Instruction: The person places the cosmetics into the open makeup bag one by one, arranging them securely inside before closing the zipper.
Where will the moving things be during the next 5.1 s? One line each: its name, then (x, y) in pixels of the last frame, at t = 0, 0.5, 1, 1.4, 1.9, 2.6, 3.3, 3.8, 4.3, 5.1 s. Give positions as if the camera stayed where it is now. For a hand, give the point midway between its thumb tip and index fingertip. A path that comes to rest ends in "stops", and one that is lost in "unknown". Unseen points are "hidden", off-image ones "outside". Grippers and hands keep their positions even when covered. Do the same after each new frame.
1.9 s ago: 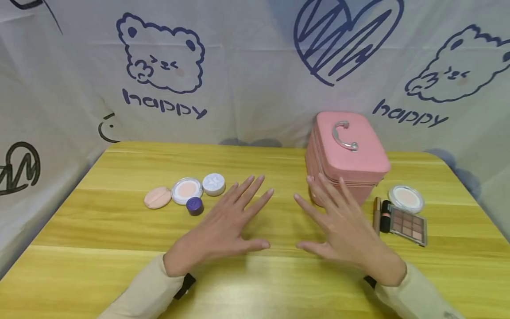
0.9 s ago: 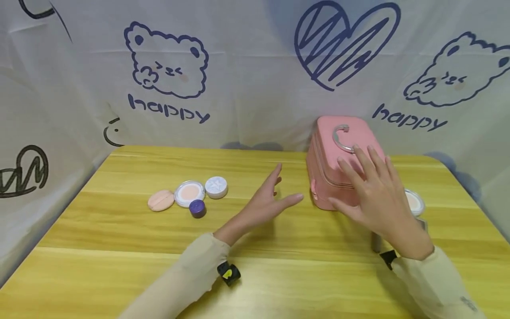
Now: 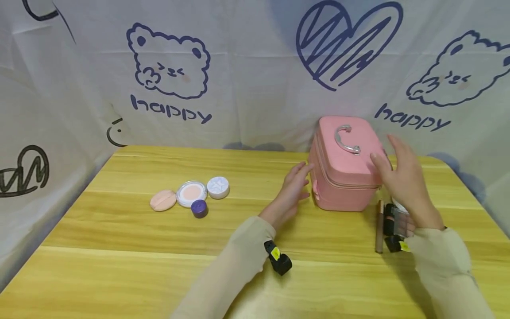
pink makeup case with silver handle: (347, 163) (349, 163) (348, 163) (345, 164) (337, 171) (320, 182) (303, 193) (281, 199) stops
left hand: (305, 163) (318, 165) (318, 166) (315, 167) (304, 173) (285, 186) (268, 197) (250, 204) (246, 206) (245, 179)
right hand: (373, 145) (369, 151) (370, 151) (366, 152) (359, 160) (345, 171) (327, 183) (309, 188) (306, 190) (286, 188)

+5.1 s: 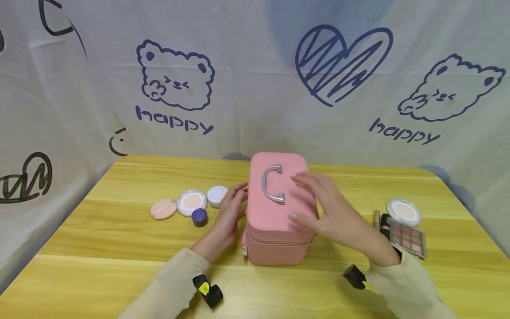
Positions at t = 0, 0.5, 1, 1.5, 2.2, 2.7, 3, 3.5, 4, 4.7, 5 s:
pink makeup case with silver handle: (280, 208) (279, 206) (278, 191) (279, 189) (280, 192) (284, 191) stops
left hand: (246, 187) (248, 187) (248, 182) (250, 180) (251, 180) (250, 180) (250, 180) (250, 180) (251, 180) (261, 193) (253, 193)
right hand: (286, 196) (265, 214) (264, 197) (263, 194) (294, 171) (347, 157) (347, 164) (351, 174) stops

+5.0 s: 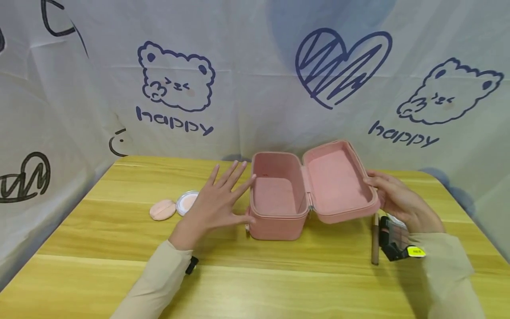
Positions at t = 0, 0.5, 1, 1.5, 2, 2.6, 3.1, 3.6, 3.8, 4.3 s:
peach powder puff: (163, 210) (163, 210) (163, 210) (163, 210) (163, 210) (164, 208) (162, 208) (159, 202) (158, 197) (165, 187)
left hand: (253, 194) (240, 188) (193, 187) (168, 188) (165, 194) (169, 202) (170, 201) (166, 196) (165, 191) (171, 182)

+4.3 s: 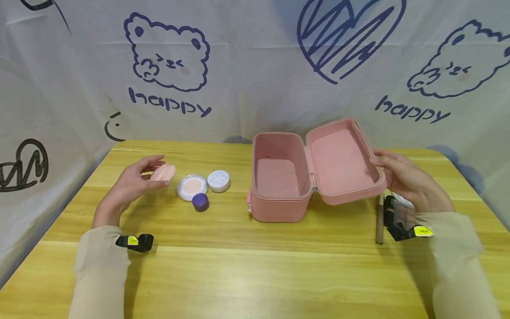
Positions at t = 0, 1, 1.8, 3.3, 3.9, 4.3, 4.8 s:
peach powder puff: (163, 174) (194, 156) (245, 159) (288, 166) (293, 170) (293, 172) (293, 190)
left hand: (169, 168) (198, 154) (248, 159) (288, 166) (294, 170) (294, 171) (300, 158)

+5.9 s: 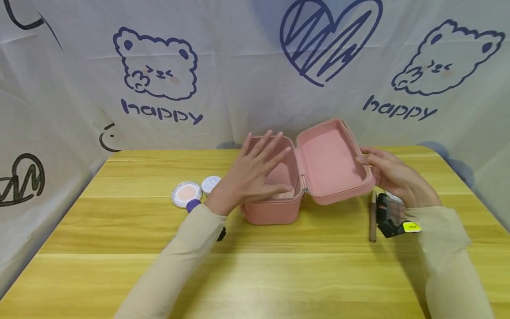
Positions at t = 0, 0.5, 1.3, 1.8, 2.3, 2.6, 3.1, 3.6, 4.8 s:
clear round powder compact: (186, 194) (186, 194) (186, 194) (186, 194) (186, 194) (186, 194) (186, 194) (188, 193) (174, 184)
left hand: (285, 167) (265, 165) (231, 169) (208, 171) (194, 167) (186, 167) (191, 182) (191, 189) (181, 185)

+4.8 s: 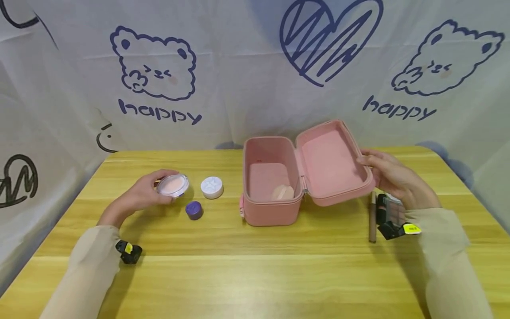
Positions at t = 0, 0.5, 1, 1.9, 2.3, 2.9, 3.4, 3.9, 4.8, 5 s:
clear round powder compact: (172, 185) (168, 177) (180, 173) (203, 163) (217, 164) (228, 165) (235, 165) (245, 167) (262, 168) (265, 168)
left hand: (179, 186) (176, 178) (185, 174) (207, 166) (219, 168) (230, 168) (237, 168) (246, 170) (262, 170) (265, 171)

